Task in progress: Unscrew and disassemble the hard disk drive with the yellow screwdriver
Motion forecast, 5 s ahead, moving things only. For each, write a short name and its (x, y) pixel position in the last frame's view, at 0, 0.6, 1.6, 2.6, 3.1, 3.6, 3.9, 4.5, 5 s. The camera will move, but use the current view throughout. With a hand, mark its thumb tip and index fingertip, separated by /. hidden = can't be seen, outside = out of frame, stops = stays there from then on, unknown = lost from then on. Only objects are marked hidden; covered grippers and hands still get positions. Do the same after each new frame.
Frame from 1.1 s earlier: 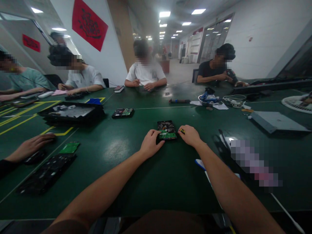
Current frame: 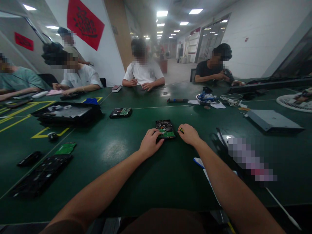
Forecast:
yellow and black screwdriver: (181, 130) (181, 130) (180, 130) (180, 129) (181, 127) (180, 126) (182, 124) (178, 122) (175, 121)
left hand: (163, 139)/(163, 133) (163, 140)/(164, 134) (244, 167)/(246, 140) (209, 192)/(208, 172) (212, 215)/(219, 183) (213, 211)/(217, 184) (206, 188)/(207, 170) (161, 139)/(161, 130) (162, 140)/(161, 130)
right hand: (179, 131)/(179, 131) (179, 129)/(179, 130) (178, 129)/(179, 130) (178, 129)/(179, 129) (178, 129)/(180, 131) (178, 129)/(180, 131) (180, 128)/(181, 130) (177, 127)/(176, 126) (173, 125)/(172, 124)

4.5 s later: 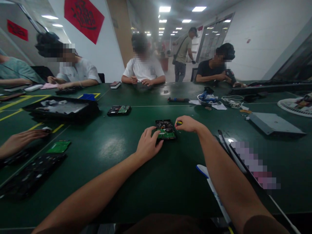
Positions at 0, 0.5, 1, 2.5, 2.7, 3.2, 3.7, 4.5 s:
hard disk drive with green circuit board: (166, 129) (166, 130) (166, 131) (170, 137) (171, 136) (171, 136) (169, 134) (169, 134)
yellow and black screwdriver: (179, 123) (176, 121) (174, 121) (170, 124) (176, 113) (178, 111) (172, 112) (169, 114)
left hand: (161, 140)/(162, 131) (162, 140)/(161, 131) (159, 140)/(161, 134) (165, 147)/(165, 138) (165, 147)/(165, 138) (166, 146)/(165, 138) (163, 143)/(164, 135) (163, 143)/(164, 135)
right hand: (178, 127)/(176, 127) (174, 126)/(172, 125) (170, 125)/(170, 125) (167, 127)/(166, 126) (172, 116)/(170, 113) (173, 111)/(173, 109) (169, 115)/(168, 112) (166, 118)/(165, 115)

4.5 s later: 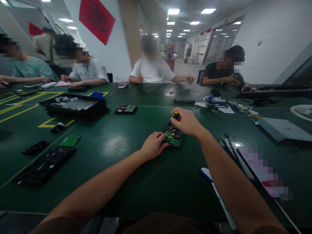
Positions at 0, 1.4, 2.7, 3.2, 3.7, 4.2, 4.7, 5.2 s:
right hand: (173, 118)/(171, 115) (170, 117)/(167, 109) (171, 114)/(170, 109) (173, 113)/(171, 109) (173, 112)/(170, 109) (174, 113)/(172, 109) stops

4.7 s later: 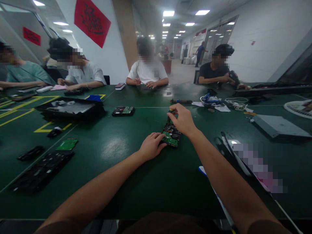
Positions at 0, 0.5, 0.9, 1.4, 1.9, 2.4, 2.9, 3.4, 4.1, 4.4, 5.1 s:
left hand: (166, 144)/(167, 135) (166, 144)/(167, 135) (168, 143)/(167, 135) (170, 141)/(169, 134) (169, 135)/(165, 130) (170, 137)/(165, 134) stops

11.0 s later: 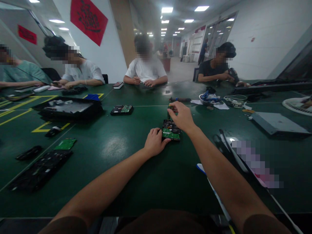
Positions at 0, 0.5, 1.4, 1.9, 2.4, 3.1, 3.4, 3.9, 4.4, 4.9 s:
right hand: (169, 110)/(170, 107) (170, 110)/(169, 107) (169, 113)/(168, 106) (167, 113)/(168, 110) (167, 107)/(163, 110) (168, 106)/(164, 110) stops

